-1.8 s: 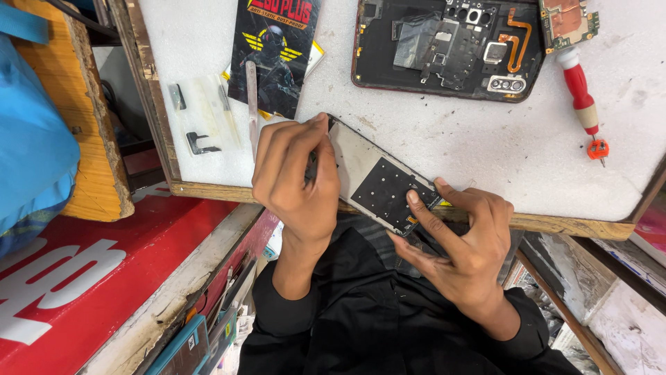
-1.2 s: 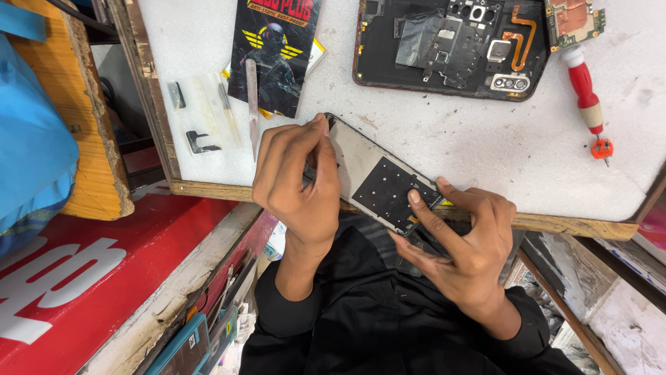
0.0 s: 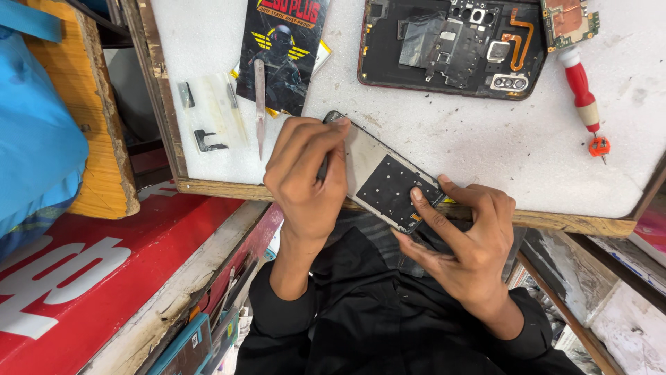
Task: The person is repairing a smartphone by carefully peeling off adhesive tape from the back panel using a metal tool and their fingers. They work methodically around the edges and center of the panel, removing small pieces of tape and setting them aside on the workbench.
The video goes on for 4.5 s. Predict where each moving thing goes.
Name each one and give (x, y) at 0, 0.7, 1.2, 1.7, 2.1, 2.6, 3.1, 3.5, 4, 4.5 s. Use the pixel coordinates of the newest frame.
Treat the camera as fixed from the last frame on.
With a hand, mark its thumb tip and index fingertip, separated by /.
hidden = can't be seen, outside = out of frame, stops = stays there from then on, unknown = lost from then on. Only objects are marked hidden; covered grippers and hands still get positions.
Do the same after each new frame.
grey and black phone frame panel: (379, 173) (379, 168) (367, 169) (417, 160) (448, 190) (451, 177) (440, 191) (402, 193) (381, 208) (377, 198)
small metal blade: hidden (317, 115) (336, 153) (328, 179) (321, 172) (347, 178) (360, 159) (355, 144) (401, 137) (393, 145)
left hand: (339, 136)/(342, 122) (315, 123)/(312, 116) (333, 159)/(327, 152) (327, 187)/(316, 174) (321, 177)/(307, 167) (347, 186)/(336, 177) (359, 164)/(352, 160) (353, 151)/(346, 138) (389, 142)/(393, 126) (387, 157)/(384, 144)
right hand: (398, 233)/(415, 193) (390, 234)/(418, 187) (388, 211)/(411, 175) (417, 197)/(435, 171) (440, 192)/(457, 189) (418, 200)/(470, 176) (472, 198)/(481, 179) (447, 229)/(462, 207) (395, 238)/(421, 192) (367, 276)/(380, 210)

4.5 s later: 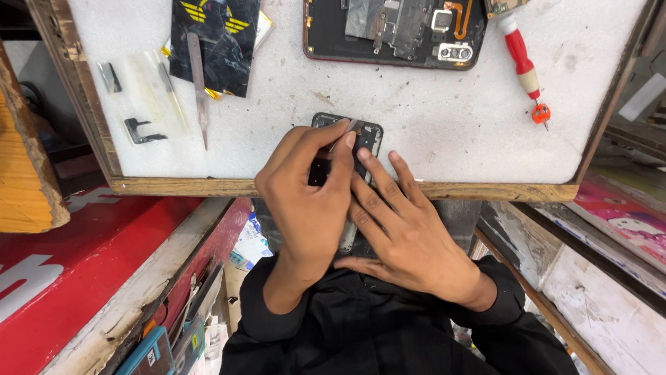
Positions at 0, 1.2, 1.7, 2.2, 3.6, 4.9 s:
grey and black phone frame panel: (341, 182) (295, 153) stops
small metal blade: (352, 125) (334, 120) (343, 118) (343, 120) hidden (358, 125)
left hand: (347, 138)/(342, 124) (328, 134)/(323, 126) (338, 133)/(334, 128) (338, 132)/(334, 124) (345, 140)/(348, 125) (355, 138)/(354, 123)
right hand: (339, 265)/(346, 196) (342, 170)/(365, 123) (344, 182)/(341, 161) (343, 180)/(340, 163) (374, 153)/(327, 79) (377, 149)/(337, 54)

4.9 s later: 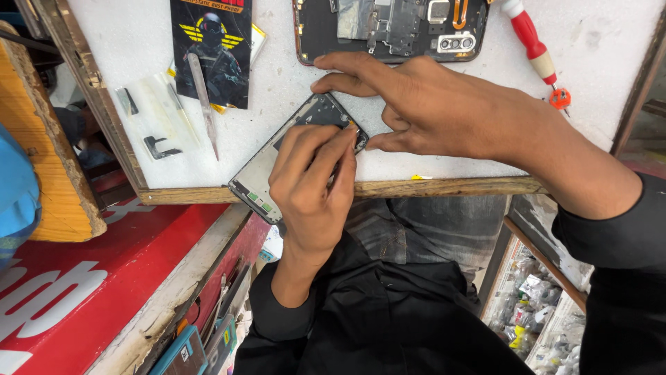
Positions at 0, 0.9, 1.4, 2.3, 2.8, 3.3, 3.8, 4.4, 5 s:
left hand: (352, 142)/(348, 128) (348, 138)/(344, 123) (348, 134)/(344, 122) (352, 140)/(350, 126) (348, 140)/(347, 127) (353, 141)/(352, 127) (354, 151)/(356, 130) (358, 158)/(359, 138) (352, 146)/(353, 128)
right hand: (376, 151)/(325, 60) (377, 153)/(327, 63) (379, 151)/(330, 65) (380, 152)/(330, 66) (378, 154)/(328, 67) (377, 153)/(329, 66) (378, 154)/(333, 68) stops

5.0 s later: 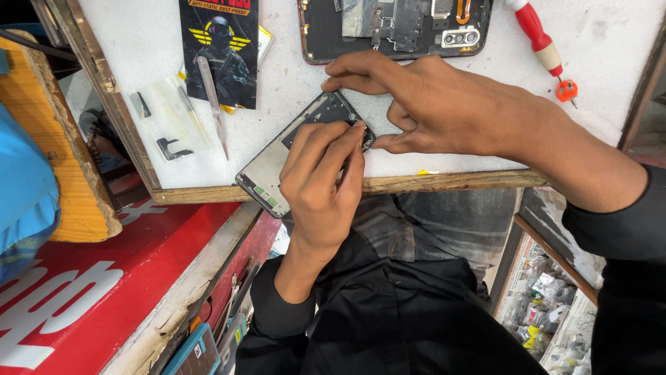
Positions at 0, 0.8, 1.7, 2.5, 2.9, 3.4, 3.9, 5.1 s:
left hand: (358, 142)/(359, 123) (368, 145)/(369, 125) (364, 142)/(367, 123) (360, 142)/(363, 125) (366, 145)/(365, 127) (367, 147)/(366, 134) (360, 160)/(376, 140) (352, 162)/(369, 144)
right hand: (384, 151)/(340, 67) (384, 150)/(339, 71) (383, 150)/(341, 72) (394, 125)/(346, 70) (368, 101)/(367, 83) (359, 116)/(336, 82) (362, 111)/(337, 79) (367, 116)/(337, 81)

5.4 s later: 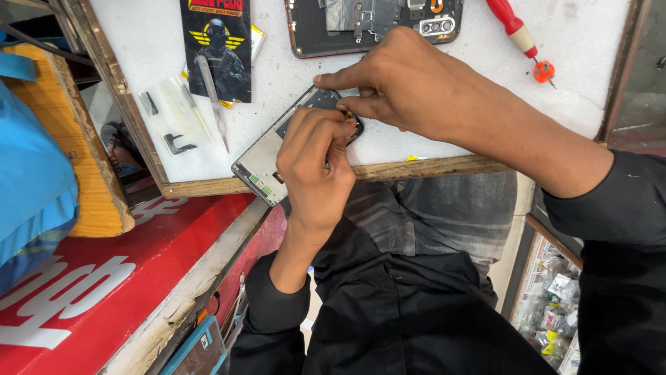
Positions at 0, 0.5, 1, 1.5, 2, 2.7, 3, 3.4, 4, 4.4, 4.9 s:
grey and black phone frame panel: (298, 145) (296, 145) (297, 146) (291, 160) (344, 148) (351, 151) (367, 150) (372, 150) stops
left hand: (339, 136)/(346, 128) (338, 140)/(347, 129) (338, 158)/(353, 137) (251, 167)/(249, 163) (268, 162)/(262, 158) (327, 116)/(319, 105) (339, 101)/(336, 84) (354, 101)/(349, 84) (355, 94)/(348, 87) (351, 99)/(345, 92) (363, 99)/(361, 92)
right hand: (346, 106)/(318, 74) (345, 106)/(318, 74) (349, 105)/(323, 76) (344, 113)/(330, 82) (356, 143)/(397, 91) (337, 214)/(351, 137) (351, 207)/(357, 135) (356, 201)/(358, 137) (369, 201)/(373, 165) (367, 203)/(372, 166) (371, 209)/(372, 170)

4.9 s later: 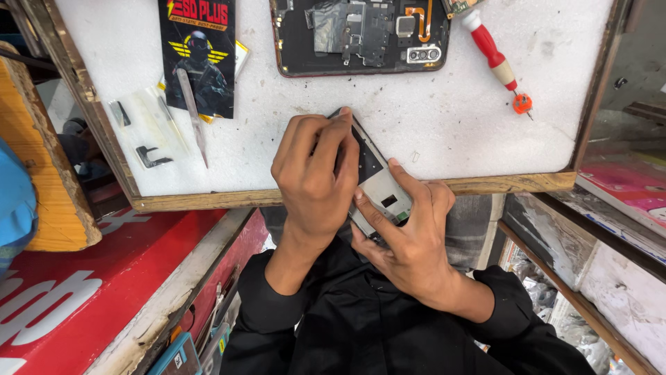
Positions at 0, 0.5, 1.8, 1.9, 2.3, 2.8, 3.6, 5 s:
grey and black phone frame panel: (360, 177) (362, 179) (361, 181) (362, 181) (362, 182) (362, 181) (362, 177) (372, 190)
left hand: (348, 128)/(347, 122) (345, 135)/(345, 124) (345, 143)/(352, 132) (348, 145)/(355, 135) (350, 144)/(353, 138) (362, 158)/(367, 149) (358, 152)/(362, 145) (282, 141)/(271, 134)
right hand: (355, 231)/(357, 195) (357, 228)/(356, 194) (358, 230)/(355, 197) (357, 230)/(355, 197) (357, 230)/(356, 196) (357, 229)/(358, 193) (360, 227)/(357, 193) (373, 237)/(386, 198)

